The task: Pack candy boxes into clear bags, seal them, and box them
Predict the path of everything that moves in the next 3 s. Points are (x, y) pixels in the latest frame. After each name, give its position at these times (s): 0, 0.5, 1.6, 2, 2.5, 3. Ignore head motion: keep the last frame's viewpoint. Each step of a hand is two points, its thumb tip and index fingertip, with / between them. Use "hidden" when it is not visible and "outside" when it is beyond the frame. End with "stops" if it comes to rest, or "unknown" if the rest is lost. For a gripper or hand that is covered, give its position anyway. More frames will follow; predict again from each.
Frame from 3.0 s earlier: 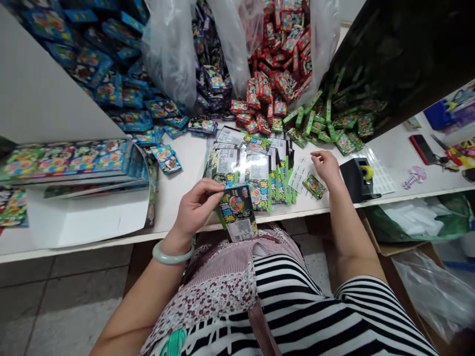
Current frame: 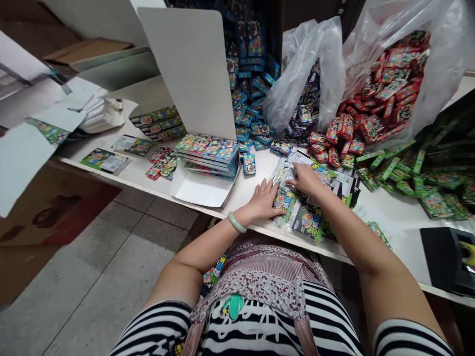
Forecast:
clear bag with black and green printed card: (285, 195) (284, 191) (294, 191) (281, 187) (289, 202) (293, 223)
left hand: (284, 212)/(277, 184) (279, 193)/(276, 176) (276, 194)/(288, 184) (269, 186)/(273, 176) (279, 192)/(280, 182) (289, 211)/(286, 183)
right hand: (289, 181)/(292, 167) (291, 168)/(294, 168) (300, 192)/(291, 191) (312, 182)/(317, 169) (298, 202)/(305, 206) (308, 220)/(316, 200)

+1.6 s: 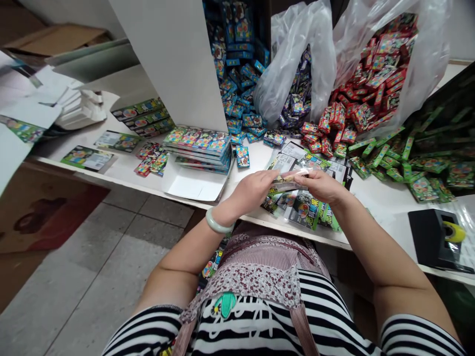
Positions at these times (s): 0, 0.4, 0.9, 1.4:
clear bag with black and green printed card: (288, 181) (275, 177) (283, 192) (289, 213)
left hand: (270, 184)/(282, 174) (263, 177)/(267, 167) (273, 182)/(274, 173) (283, 200)/(280, 173)
right hand: (294, 180)/(285, 181) (306, 170)/(310, 157) (292, 191)/(299, 195) (302, 209)/(310, 189)

